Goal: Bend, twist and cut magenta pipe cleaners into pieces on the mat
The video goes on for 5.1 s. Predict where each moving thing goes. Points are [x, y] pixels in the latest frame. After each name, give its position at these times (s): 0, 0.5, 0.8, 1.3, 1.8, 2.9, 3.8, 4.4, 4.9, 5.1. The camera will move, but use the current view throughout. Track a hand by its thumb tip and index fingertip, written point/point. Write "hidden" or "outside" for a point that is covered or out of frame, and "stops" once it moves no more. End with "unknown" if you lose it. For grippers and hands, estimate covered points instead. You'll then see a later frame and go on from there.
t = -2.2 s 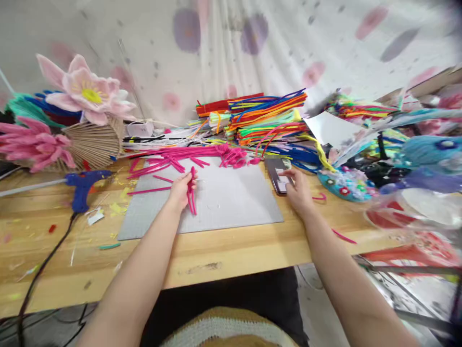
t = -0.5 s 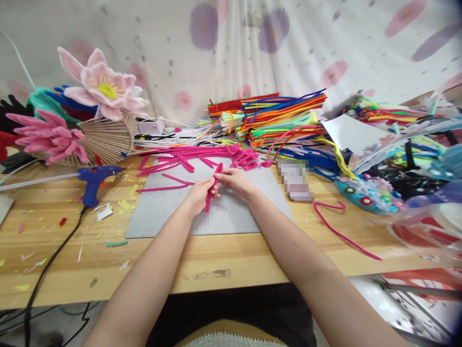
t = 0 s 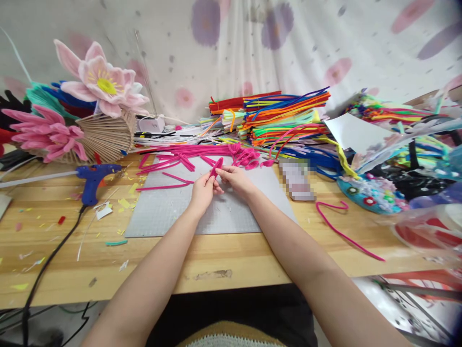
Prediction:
folded magenta pipe cleaner piece: [215, 173] [216, 180] [219, 181] [217, 176] [222, 170] [218, 172] [219, 174] [216, 171] [208, 168] [207, 167]
left hand: [216, 177]/[220, 176] [221, 181]/[221, 183] [222, 181]/[225, 182] [219, 176]/[221, 180] [222, 186]/[216, 177] [204, 173]/[201, 164] [222, 176]/[223, 180] [218, 172]/[218, 177] [206, 172]/[207, 175] [205, 170]/[205, 174]
right hand: [215, 170]/[218, 177] [215, 170]/[214, 173] [218, 172]/[217, 175] [217, 174]/[216, 177] [218, 169]/[223, 175] [215, 171]/[220, 173] [219, 173]/[219, 175] [218, 164]/[211, 176] [207, 180]/[215, 185] [207, 180]/[214, 184]

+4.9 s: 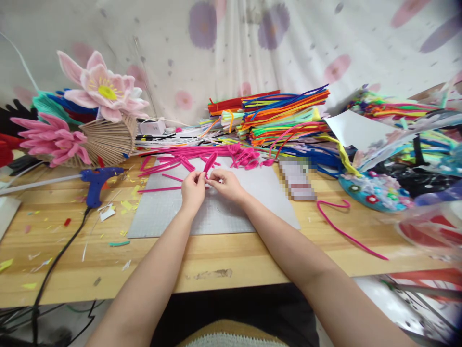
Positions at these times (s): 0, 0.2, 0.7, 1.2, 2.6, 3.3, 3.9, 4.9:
folded magenta pipe cleaner piece: [207, 169] [206, 168] [218, 171] [217, 171] [207, 171] [207, 173] [216, 175] [215, 170]
left hand: [206, 173]/[207, 176] [204, 171]/[205, 175] [217, 177]/[214, 180] [216, 177]/[215, 181] [205, 173]/[207, 174] [204, 175]/[204, 176] [213, 179]/[215, 178] [211, 177]/[211, 182]
right hand: [207, 181]/[214, 185] [206, 181]/[213, 185] [210, 172]/[213, 176] [213, 173]/[217, 177] [215, 172]/[218, 181] [215, 175]/[224, 182] [212, 174]/[218, 177] [209, 174]/[214, 177]

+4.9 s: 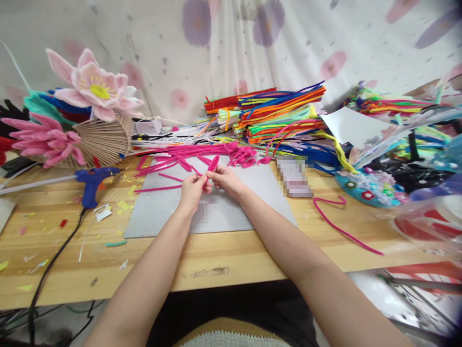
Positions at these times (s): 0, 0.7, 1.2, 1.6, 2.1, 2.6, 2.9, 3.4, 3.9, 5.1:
left hand: [207, 176]/[208, 180] [208, 174]/[209, 174] [219, 182]/[217, 185] [219, 183]/[214, 181] [212, 176]/[213, 179] [212, 174]/[211, 174] [218, 182]/[216, 184] [214, 179]/[212, 179] stops

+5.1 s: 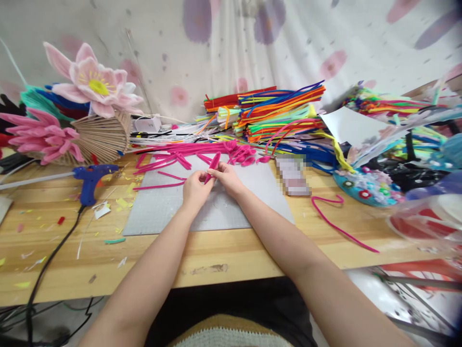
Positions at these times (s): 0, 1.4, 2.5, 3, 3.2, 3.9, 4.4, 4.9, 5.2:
folded magenta pipe cleaner piece: [212, 169] [213, 173] [218, 163] [217, 165] [214, 170] [213, 171] [211, 172] [205, 160] [205, 163]
left hand: [214, 178]/[210, 179] [212, 179]/[213, 178] [212, 171]/[213, 170] [215, 173]/[214, 174] [217, 175]/[215, 180] [219, 175]/[217, 178] [217, 175]/[214, 178] [209, 170]/[206, 167] [211, 173]/[210, 169]
right hand: [207, 170]/[212, 171] [212, 171]/[214, 173] [213, 163]/[218, 167] [211, 167]/[217, 170] [209, 170]/[214, 173] [208, 171]/[213, 171] [205, 170]/[212, 175] [208, 162]/[205, 166] [206, 166]/[207, 169]

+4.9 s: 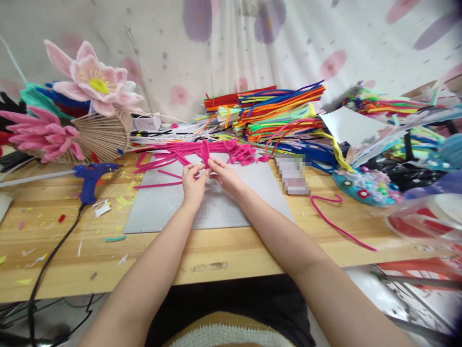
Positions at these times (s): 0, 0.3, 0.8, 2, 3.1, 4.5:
folded magenta pipe cleaner piece: [206, 159] [205, 162] [205, 172] stops
right hand: [208, 161]/[206, 165] [207, 166]/[207, 168] [204, 174]/[208, 176] [208, 175]/[212, 173] [207, 178]/[209, 178] [206, 176]/[210, 178]

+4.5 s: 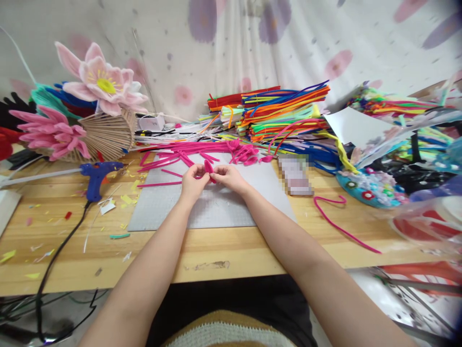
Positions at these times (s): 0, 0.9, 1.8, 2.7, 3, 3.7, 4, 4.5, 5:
folded magenta pipe cleaner piece: [209, 171] [207, 171] [206, 171] [203, 171] [204, 171] [201, 170] stops
left hand: [210, 174]/[208, 171] [207, 172]/[206, 172] [210, 169]/[207, 171] [206, 171]/[205, 172] [209, 168]/[208, 170] [206, 171]/[205, 172] [206, 171]/[206, 172] [204, 162]/[203, 167] [212, 167]/[207, 175]

